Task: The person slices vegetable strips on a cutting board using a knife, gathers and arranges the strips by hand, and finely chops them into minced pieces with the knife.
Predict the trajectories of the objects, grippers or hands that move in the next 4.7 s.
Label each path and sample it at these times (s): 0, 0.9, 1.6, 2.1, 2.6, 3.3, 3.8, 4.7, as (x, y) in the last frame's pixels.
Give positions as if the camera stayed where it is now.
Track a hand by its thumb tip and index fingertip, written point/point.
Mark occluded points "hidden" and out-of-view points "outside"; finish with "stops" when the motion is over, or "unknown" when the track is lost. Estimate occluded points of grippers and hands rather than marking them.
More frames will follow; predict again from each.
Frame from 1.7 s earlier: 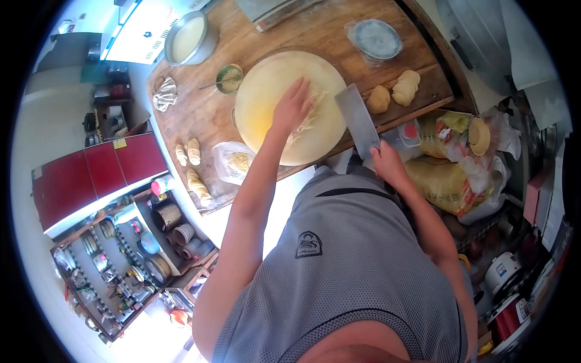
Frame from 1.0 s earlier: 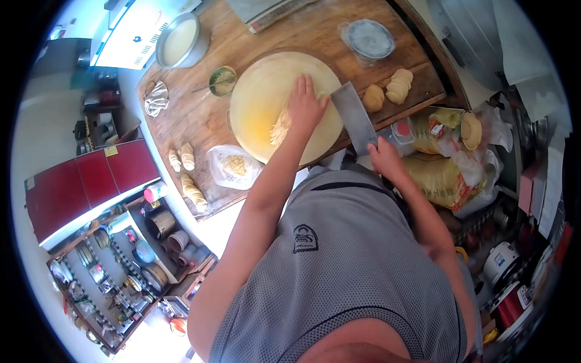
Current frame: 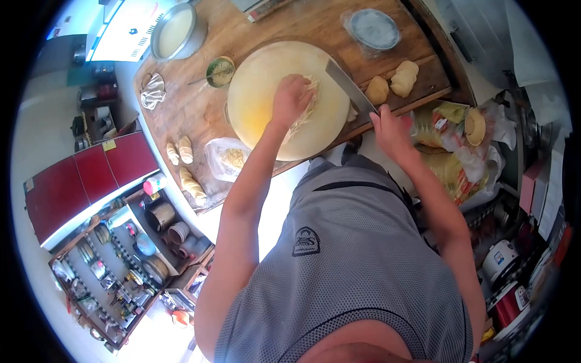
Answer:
steel cleaver: (353, 91) (335, 83) (332, 81) (330, 82) (326, 82) (326, 81) (326, 83) (329, 84)
left hand: (310, 90)/(307, 84) (315, 89)/(314, 86) (315, 89)/(315, 86) (315, 90)/(316, 86) (314, 91)/(315, 87) (293, 85)/(293, 78) (307, 112)/(312, 87) (326, 110)/(315, 84)
right hand: (373, 116)/(382, 117) (359, 98)/(367, 99) (361, 97)/(367, 97) (358, 98)/(365, 100) (353, 97)/(360, 100) (351, 95)/(358, 96) (351, 99)/(361, 99) (355, 101)/(364, 102)

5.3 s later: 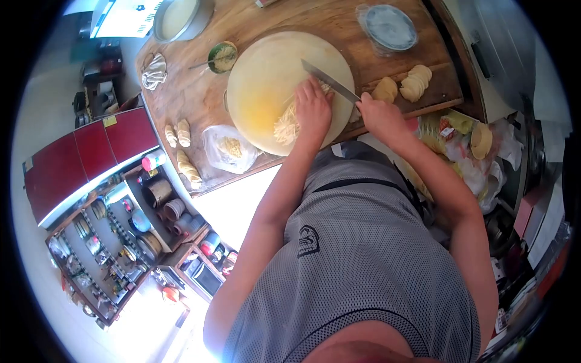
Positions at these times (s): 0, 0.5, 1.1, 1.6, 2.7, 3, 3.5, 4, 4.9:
steel cleaver: (334, 83) (333, 85) (332, 85) (332, 83) (337, 87) (344, 92) (335, 87) (335, 88) (353, 86)
pile of pale yellow vegetable strips: (299, 114) (301, 111) (304, 108) (306, 110) (309, 110) (307, 112) (308, 112) (310, 111) (310, 106)
left hand: (333, 95)/(310, 75) (328, 105)/(303, 83) (308, 115)/(282, 96) (307, 96)/(303, 89) (325, 95)/(324, 91) (326, 98)/(324, 93) (326, 96)/(325, 91) (326, 96)/(326, 92) (329, 112)/(329, 103)
right hand: (359, 104)/(368, 107) (358, 108)/(367, 110) (356, 105)/(365, 107) (357, 104)/(367, 106) (362, 110)/(371, 111) (370, 115)/(379, 117) (361, 106)/(369, 109) (362, 109)/(370, 110) (377, 113)/(385, 117)

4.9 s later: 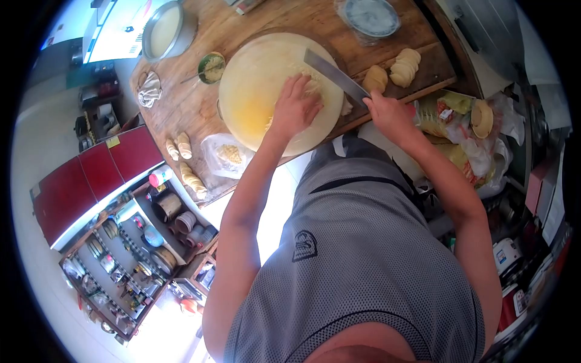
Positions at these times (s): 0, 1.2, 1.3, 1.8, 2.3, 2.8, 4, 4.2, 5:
steel cleaver: (339, 78) (326, 82) (326, 85) (321, 80) (318, 81) (317, 81) (315, 83) (315, 84) (322, 86)
left hand: (318, 108)/(317, 99) (307, 92)/(306, 87) (310, 92)/(308, 86) (311, 91)/(309, 87) (311, 91)/(310, 87) (311, 90)/(309, 87) (307, 96)/(305, 90) stops
right hand: (366, 101)/(375, 104) (359, 101)/(369, 102) (359, 102)/(370, 103) (352, 97)/(363, 97) (350, 97)/(360, 97) (347, 96)/(358, 98) (343, 102)/(352, 103) (342, 102)/(352, 103) (354, 108)/(364, 109)

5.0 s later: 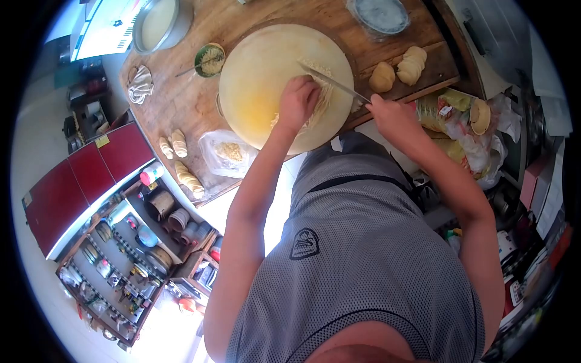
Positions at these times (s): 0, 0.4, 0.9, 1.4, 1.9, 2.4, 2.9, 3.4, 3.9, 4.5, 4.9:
steel cleaver: (336, 83) (332, 83) (331, 81) (333, 85) (325, 83) (326, 83) (336, 83) (343, 83) (340, 93) (322, 83) (324, 87)
left hand: (317, 91)/(316, 87) (317, 91)/(316, 87) (317, 91)/(317, 87) (317, 91)/(316, 87) (315, 95)/(314, 91) (316, 94)/(314, 90) (319, 89)/(314, 86) (307, 93)/(303, 91) (314, 93)/(314, 89) stops
right hand: (369, 108)/(378, 109) (362, 102)/(372, 103) (363, 102)/(371, 103) (366, 108)/(372, 109) (354, 105)/(362, 105) (355, 105)/(364, 105) (362, 108)/(370, 112) (368, 110)/(376, 113) (371, 117)/(381, 120) (353, 103)/(359, 101) (352, 107)/(360, 107)

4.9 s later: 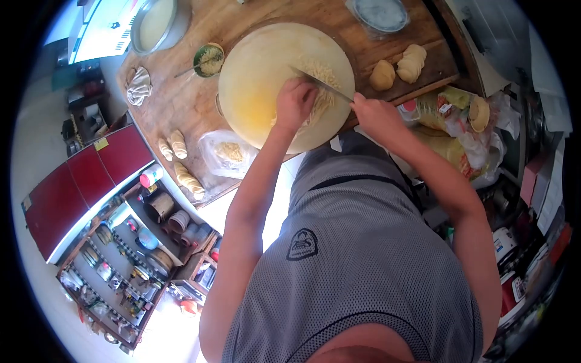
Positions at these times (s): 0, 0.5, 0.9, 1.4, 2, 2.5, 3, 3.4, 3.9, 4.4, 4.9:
steel cleaver: (325, 86) (327, 87) (336, 92) (326, 85) (331, 92) (337, 90) (324, 89) (334, 93) (338, 93) (335, 94) (329, 92)
right hand: (353, 105)/(361, 105) (355, 109)/(362, 109) (366, 114)/(374, 115) (354, 105)/(362, 106) (357, 111)/(364, 111) (366, 109)/(375, 110) (350, 109)/(359, 109) (362, 114)/(368, 114) (370, 119)/(378, 119) (365, 114)/(372, 114) (359, 114)/(367, 114)

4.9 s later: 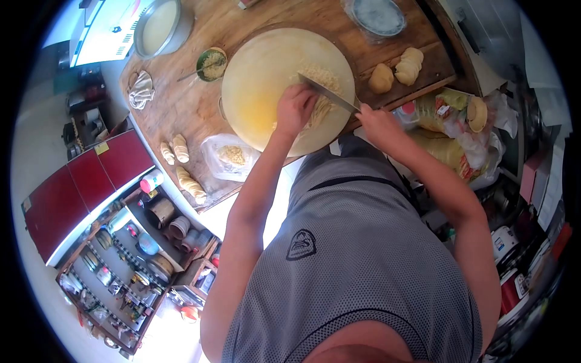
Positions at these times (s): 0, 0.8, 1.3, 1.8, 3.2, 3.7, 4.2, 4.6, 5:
steel cleaver: (330, 94) (341, 99) (321, 92) (334, 98) (322, 93) (320, 89) (329, 104) (318, 94) (330, 102)
right hand: (359, 116)/(367, 116) (369, 121)/(376, 121) (348, 114)/(356, 113) (362, 123)/(371, 124) (347, 116)/(355, 118) (345, 114)/(354, 114) (353, 129)/(361, 129) (346, 119)/(352, 119) (355, 126)/(362, 126)

